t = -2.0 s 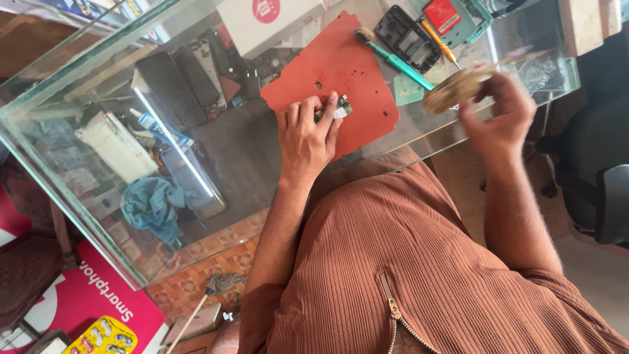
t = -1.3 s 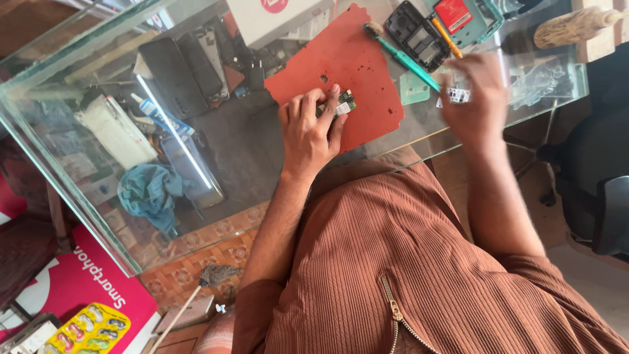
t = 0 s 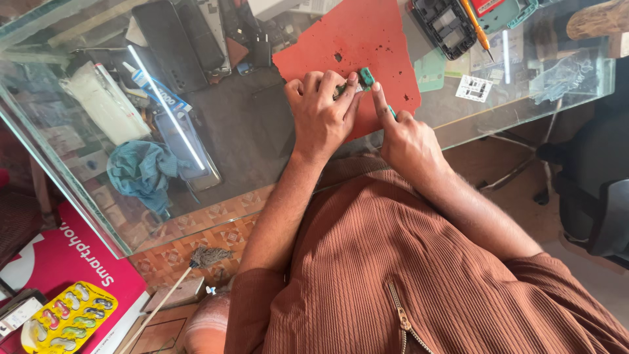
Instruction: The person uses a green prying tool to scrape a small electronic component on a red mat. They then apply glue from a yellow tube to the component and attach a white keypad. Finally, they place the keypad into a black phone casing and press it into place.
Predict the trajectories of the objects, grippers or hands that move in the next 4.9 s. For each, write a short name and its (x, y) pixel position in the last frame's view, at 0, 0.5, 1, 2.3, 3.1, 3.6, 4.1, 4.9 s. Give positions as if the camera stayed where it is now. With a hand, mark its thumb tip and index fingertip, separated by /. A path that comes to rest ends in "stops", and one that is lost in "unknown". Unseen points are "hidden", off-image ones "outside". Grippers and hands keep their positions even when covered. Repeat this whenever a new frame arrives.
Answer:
green toothbrush: (387, 107) (385, 107) (385, 104) (379, 92) (379, 95) (381, 96) (387, 108) (390, 114)

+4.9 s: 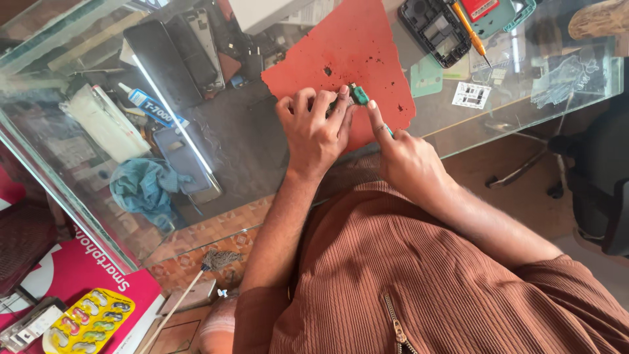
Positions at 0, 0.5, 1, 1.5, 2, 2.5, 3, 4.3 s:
green toothbrush: (384, 126) (374, 108) (375, 112) (379, 150) (372, 163) (373, 181) (378, 153) (379, 134)
green phone circuit board with screen: (344, 100) (343, 100) (345, 103) (340, 132) (345, 160) (338, 169) (352, 148) (337, 129)
left hand: (351, 104)/(345, 87) (351, 105)/(344, 88) (353, 106)/(345, 89) (351, 134)/(345, 118) (355, 165)/(349, 149) (349, 172)/(343, 158) (364, 155)/(357, 140) (349, 133)/(341, 118)
right hand: (384, 144)/(369, 92) (383, 139)/(370, 91) (385, 137)/(372, 86) (378, 172)/(370, 119) (383, 186)/(371, 144) (378, 191)/(362, 151) (390, 173)/(378, 133) (382, 148)/(364, 105)

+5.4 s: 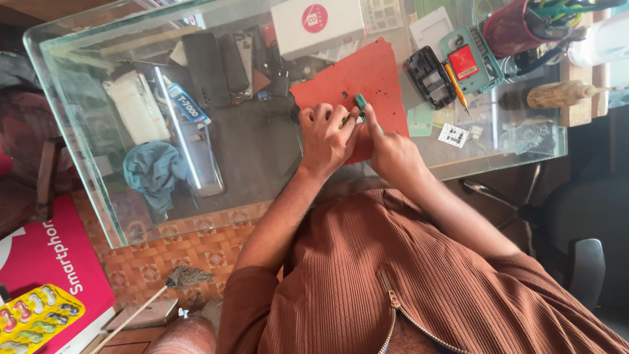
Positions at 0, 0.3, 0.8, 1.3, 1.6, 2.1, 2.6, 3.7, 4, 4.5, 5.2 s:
green toothbrush: (375, 127) (375, 123) (381, 132) (396, 136) (377, 122) (378, 121) (375, 115) (509, 108) stops
green phone circuit board with screen: (354, 119) (354, 117) (355, 117) (355, 108) (353, 110) (352, 110) (351, 108) (352, 108) (387, 154) (410, 202) (415, 212)
left hand: (360, 123)/(356, 110) (361, 122)/(357, 109) (362, 118)/(358, 105) (361, 114)/(355, 99) (362, 113)/(354, 100) (359, 110)/(354, 102) (359, 111)/(354, 98) (353, 115)/(354, 95) (383, 151)/(379, 113) (406, 196)/(401, 150) (413, 207)/(407, 158)
right hand: (385, 154)/(377, 111) (385, 151)/(377, 109) (386, 150)/(376, 107) (393, 148)/(386, 107) (380, 140)/(370, 97) (380, 144)/(368, 100) (380, 142)/(367, 98) (473, 116)/(500, 87) (417, 147)/(423, 106) (440, 181)/(431, 150) (447, 192)/(439, 159)

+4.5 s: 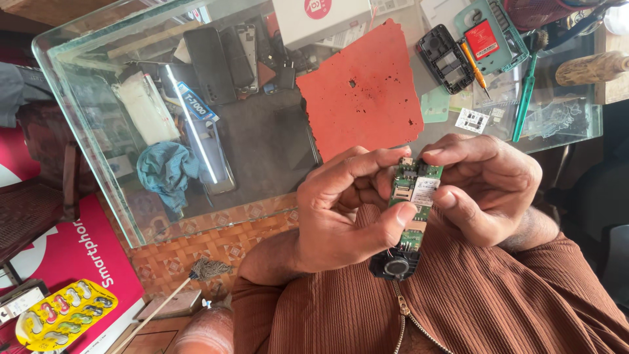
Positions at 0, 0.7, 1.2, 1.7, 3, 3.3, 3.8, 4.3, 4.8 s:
green phone circuit board with screen: (409, 214) (413, 224) (411, 214) (401, 114) (364, 101) stops
yellow glue tube: hidden hidden hidden hidden hidden hidden hidden (366, 164) (321, 154)
small white glue cap: hidden hidden hidden hidden hidden hidden hidden (335, 145) (293, 132)
left hand: (404, 208)/(398, 158) (412, 220)/(403, 169) (410, 211)/(404, 161) (348, 141)/(355, 105) (332, 123)/(314, 112) (335, 128)/(313, 124) (326, 130)/(314, 124) (368, 154)/(358, 125) (317, 131)/(310, 124)
right hand: (443, 190)/(433, 156) (451, 202)/(441, 165) (445, 194)/(437, 158) (411, 144)/(414, 157) (413, 118)/(404, 116) unknown

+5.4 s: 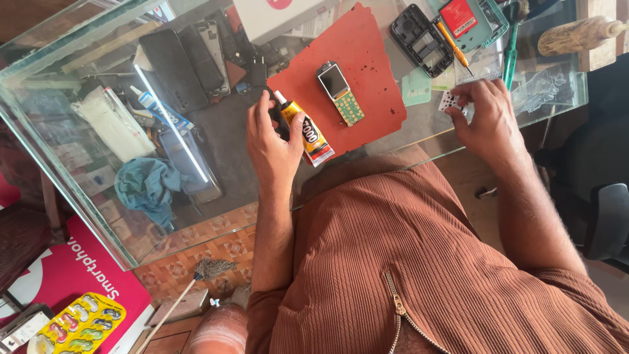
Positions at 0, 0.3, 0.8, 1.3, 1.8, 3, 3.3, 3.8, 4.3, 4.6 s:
yellow glue tube: (307, 133) (301, 130) (301, 130) (301, 130) (301, 130) (334, 167) (352, 178) (360, 165) (363, 163) (381, 134)
white keypad dome sheet: (452, 102) (453, 105) (452, 114) (414, 118) (371, 119) (391, 96) stops
small white glue cap: (279, 96) (277, 97) (277, 97) (277, 97) (277, 97) (311, 163) (319, 180) (315, 161) (311, 144) (309, 135)
left hand: (302, 113)/(266, 91) (303, 114)/(271, 94) (310, 116)/(280, 95) (332, 123)/(312, 103) (334, 123)/(317, 108) (295, 171)/(298, 161) (327, 182)/(318, 182) (336, 165)/(328, 159) (327, 151)/(329, 160) (300, 127)/(313, 138)
right hand: (451, 112)/(457, 95) (457, 108)/(463, 97) (451, 111)/(452, 101) (409, 118)/(417, 107) (382, 119)/(378, 102) (379, 176)/(370, 127) (381, 181)/(356, 173) (387, 162)/(369, 160) (396, 166)/(373, 160) (413, 141)/(391, 132)

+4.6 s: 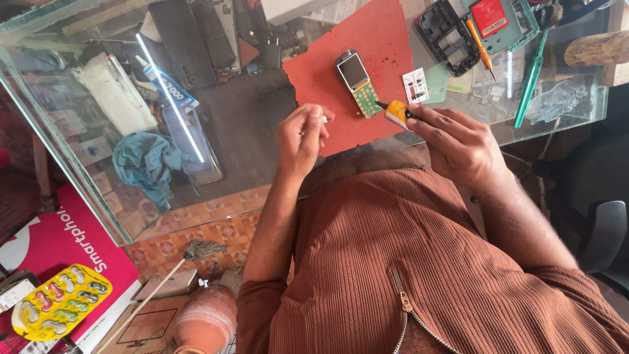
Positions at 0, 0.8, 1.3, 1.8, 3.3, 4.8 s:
yellow glue tube: (409, 120) (400, 111) (400, 111) (399, 111) (396, 109) (397, 101)
small white glue cap: (324, 119) (331, 117) (334, 120) (339, 122) stops
left hand: (316, 109)/(327, 123) (325, 106)/(333, 117) (328, 108)/(331, 125) (335, 112)/(331, 131) stops
right hand: (433, 134)/(413, 122) (428, 125)/(402, 112) (428, 125)/(403, 112) (427, 126)/(403, 113) (421, 122)/(399, 113) (422, 112)/(400, 103)

